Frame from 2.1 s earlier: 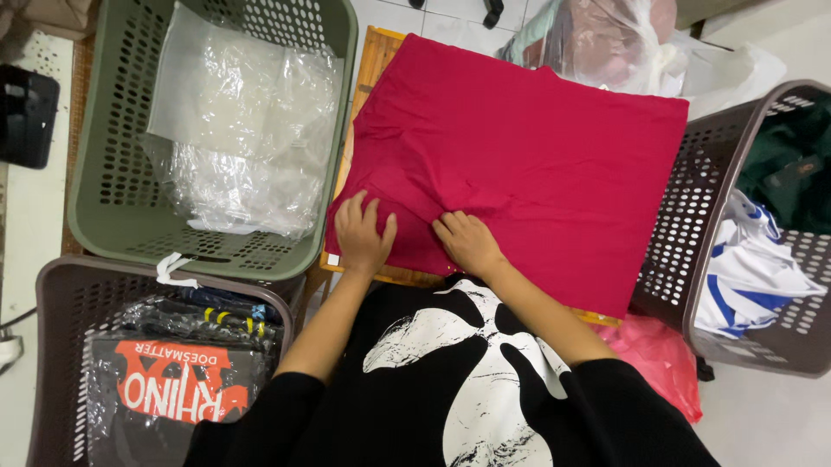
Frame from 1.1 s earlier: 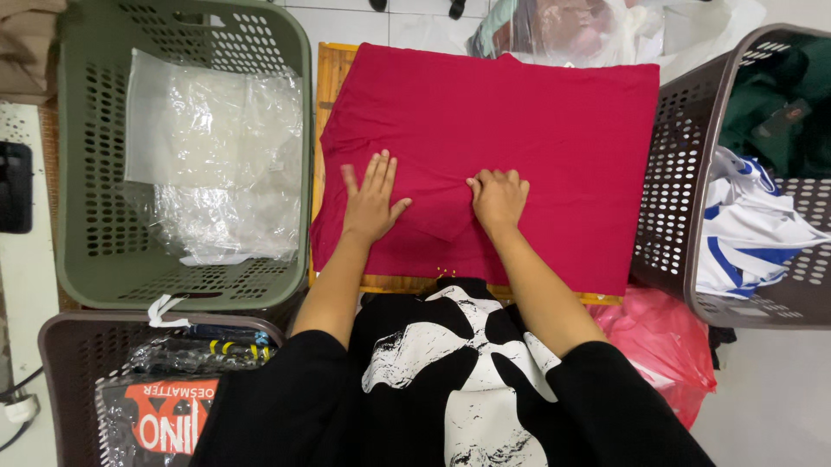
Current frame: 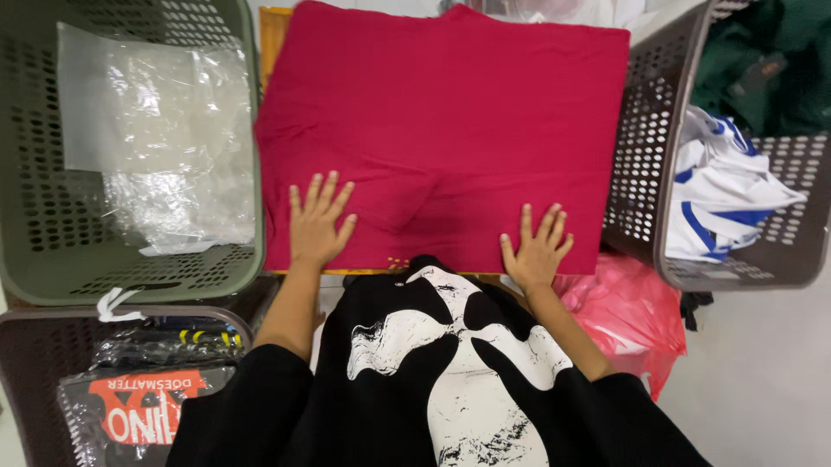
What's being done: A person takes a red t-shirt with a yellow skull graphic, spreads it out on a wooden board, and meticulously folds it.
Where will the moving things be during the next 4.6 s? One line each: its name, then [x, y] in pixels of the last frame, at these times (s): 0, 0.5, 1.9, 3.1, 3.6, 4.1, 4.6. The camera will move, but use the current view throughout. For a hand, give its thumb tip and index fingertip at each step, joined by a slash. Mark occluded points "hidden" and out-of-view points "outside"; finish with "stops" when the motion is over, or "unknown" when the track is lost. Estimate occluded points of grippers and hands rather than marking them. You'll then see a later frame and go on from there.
red t-shirt with yellow skull graphic: [439, 143] [441, 146] [442, 126] [456, 161] [471, 153] [453, 150] [446, 170]
left hand: [353, 217]/[353, 184] [346, 229]/[341, 196] [377, 22]/[368, 13] [303, 81]/[338, 46] [338, 67]/[323, 48] [298, 109]/[291, 74] [331, 215]/[331, 181]
right hand: [503, 237]/[526, 206] [543, 234]/[557, 207] [586, 47]/[579, 28] [668, 112]/[659, 103] [705, 85]/[708, 79] [684, 86]/[686, 69] [640, 142]/[628, 127]

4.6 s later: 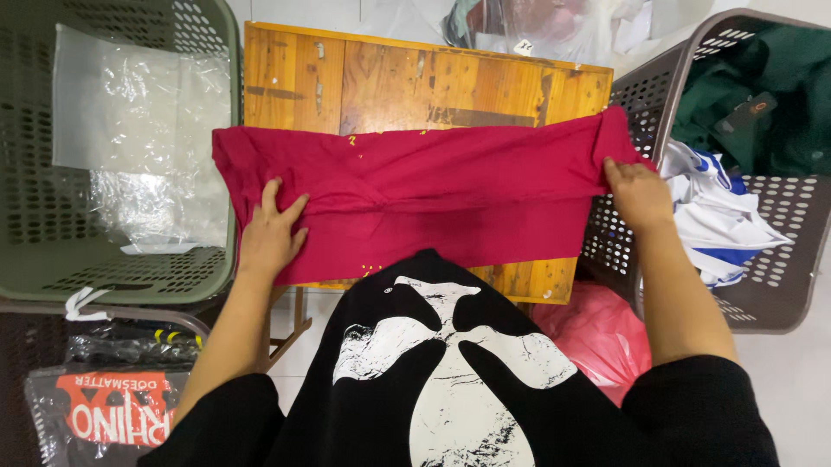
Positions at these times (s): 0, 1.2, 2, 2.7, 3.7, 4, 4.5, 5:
red t-shirt with yellow skull graphic: [422, 195] [422, 201] [418, 217] [415, 219] [384, 212] [384, 210] [390, 208] [395, 206]
left hand: [302, 233]/[304, 199] [373, 160]/[369, 139] [409, 229]/[414, 191] [335, 281]/[332, 264] [300, 141]/[264, 114] [301, 136]/[249, 103] [298, 132]/[269, 101] [300, 131]/[254, 98]
right hand: [621, 178]/[610, 163] [639, 121]/[640, 127] [540, 243]/[564, 216] [548, 248]/[575, 223] [486, 221]/[512, 187] [486, 220]/[511, 185] [451, 200]/[470, 170] [508, 202]/[533, 178]

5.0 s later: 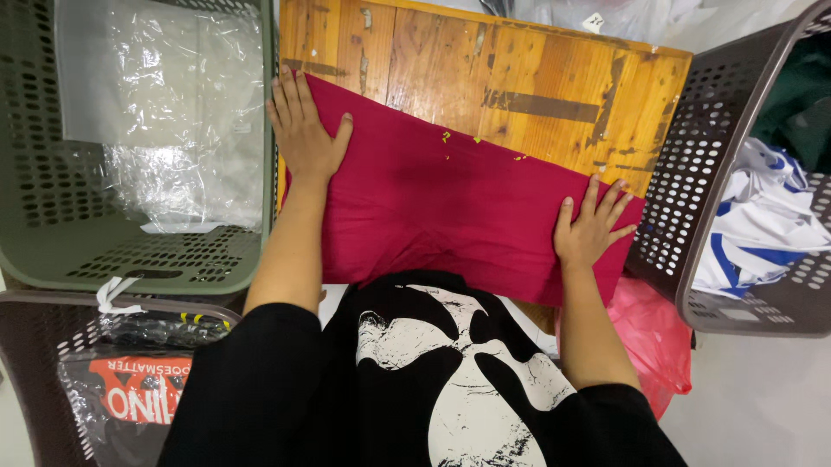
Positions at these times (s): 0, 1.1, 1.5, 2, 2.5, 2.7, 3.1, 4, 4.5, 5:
red t-shirt with yellow skull graphic: [448, 201] [472, 183] [465, 188] [469, 186] [469, 190] [466, 187] [470, 180] [464, 184] [473, 185] [479, 187]
left hand: [347, 113]/[297, 74] [373, 206]/[358, 171] [322, 224]/[294, 196] [355, 277]/[371, 256] [357, 260]/[359, 254] [355, 250]/[359, 246] [367, 170]/[367, 169] [386, 202]/[378, 171] [395, 223]/[405, 192] [387, 223]/[394, 190]
right hand: [568, 200]/[597, 176] [583, 210]/[614, 181] [546, 232]/[573, 203] [446, 272]/[431, 256] [429, 278]/[422, 266] [439, 271]/[434, 265] [481, 183]/[471, 194] [458, 211]/[479, 184] [475, 229]/[479, 198] [572, 259]/[594, 233]

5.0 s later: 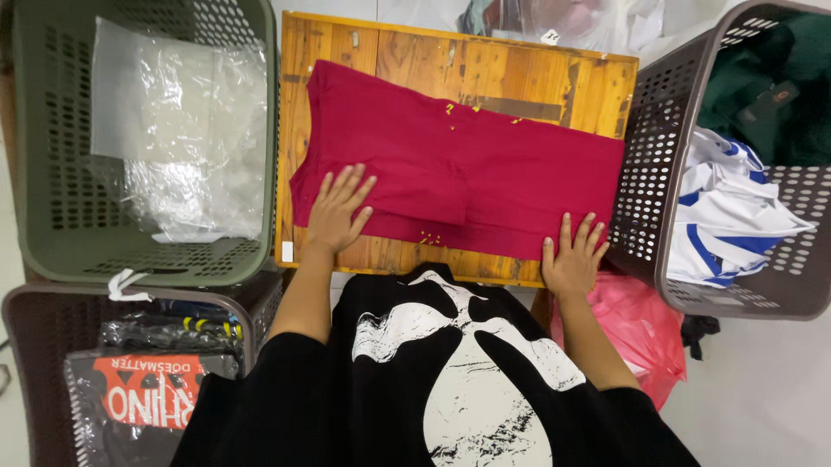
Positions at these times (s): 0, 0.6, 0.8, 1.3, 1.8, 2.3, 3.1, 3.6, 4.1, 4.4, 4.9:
red t-shirt with yellow skull graphic: [454, 175] [457, 172] [457, 172] [415, 180] [432, 191] [438, 190] [437, 194] [432, 190] [446, 190] [450, 192] [415, 185]
left hand: [371, 209]/[376, 178] [325, 191]/[296, 193] [320, 193]/[304, 196] [226, 203]/[204, 209] [379, 199]/[373, 167] [381, 203]/[373, 170] [381, 205]/[371, 170] [393, 207]/[378, 169] [425, 211]/[413, 172] [475, 209]/[469, 184] [473, 189]/[463, 165]
right hand: [546, 240]/[565, 216] [545, 240]/[563, 217] [544, 240]/[561, 217] [481, 231]/[494, 205] [590, 232]/[616, 230] [611, 234]/[626, 240] [579, 169]/[598, 145] [594, 223]/[617, 231] [670, 225]/[667, 226] [624, 214]/[643, 192] [501, 223]/[515, 199]

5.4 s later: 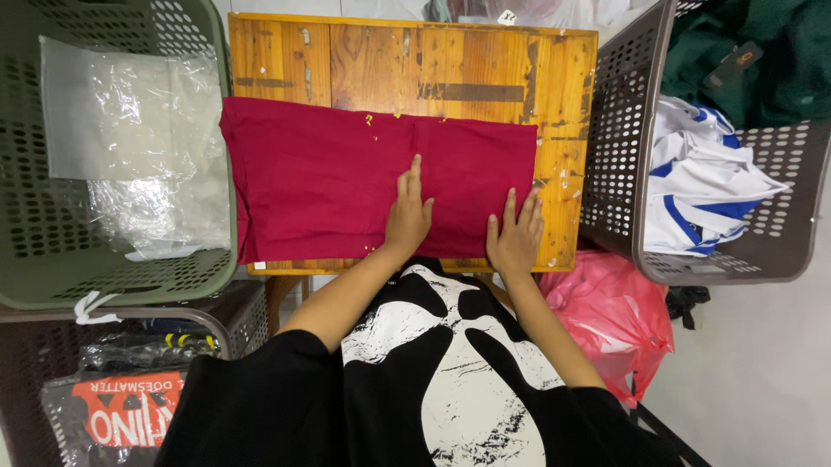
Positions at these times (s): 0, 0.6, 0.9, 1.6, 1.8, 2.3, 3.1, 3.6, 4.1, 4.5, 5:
red t-shirt with yellow skull graphic: [382, 185] [384, 184] [385, 179] [386, 174] [388, 177] [384, 178] [398, 175] [442, 189] [410, 184] [402, 182] [398, 179]
left hand: [429, 201]/[416, 156] [456, 210]/[446, 171] [462, 164]/[454, 124] [466, 163]/[450, 117] [467, 184]/[465, 138] [400, 227]/[396, 192] [429, 237]/[429, 199] [480, 180]/[487, 149] [377, 173]/[369, 147] [348, 173]/[335, 145] [351, 183]/[313, 152]
right hand: [494, 216]/[512, 190] [487, 202]/[514, 176] [507, 146]/[526, 119] [497, 151]/[520, 118] [490, 164]/[509, 131] [482, 201]/[491, 170] [532, 208]/[533, 195] [531, 198]/[543, 168] [445, 214]/[458, 179] [433, 221]/[443, 187] [436, 215]/[445, 182]

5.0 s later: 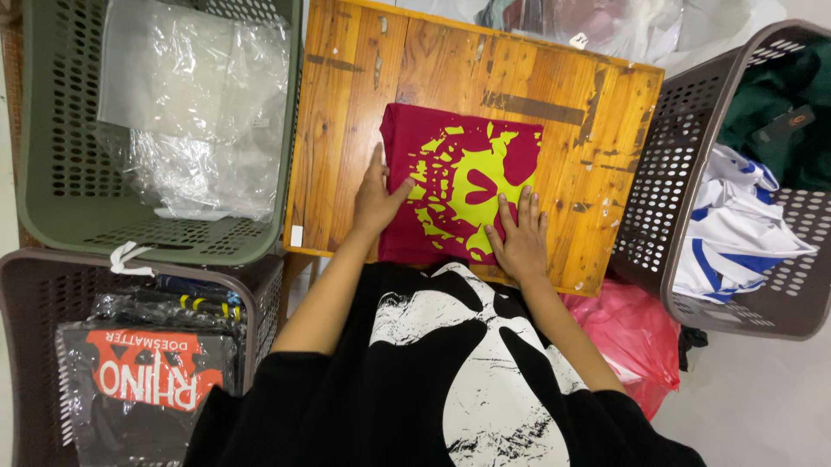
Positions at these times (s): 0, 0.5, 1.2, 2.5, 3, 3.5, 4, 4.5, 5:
red t-shirt with yellow skull graphic: [457, 185] [461, 187] [461, 189] [463, 181] [461, 182] [463, 182] [461, 182] [460, 182] [488, 163]
left hand: [414, 182]/[380, 145] [407, 231]/[411, 195] [443, 173]/[426, 128] [454, 159]/[433, 109] [440, 235]/[424, 193] [424, 226]/[402, 189] [408, 225]/[411, 196] [400, 193]/[391, 191] [390, 187]/[391, 190]
right hand: [486, 225]/[499, 195] [498, 224]/[503, 196] [487, 162]/[522, 131] [500, 142]/[519, 110] [484, 223]/[505, 190] [496, 219]/[517, 190] [492, 203]/[507, 172] [490, 205]/[506, 175] [517, 177]/[527, 164]

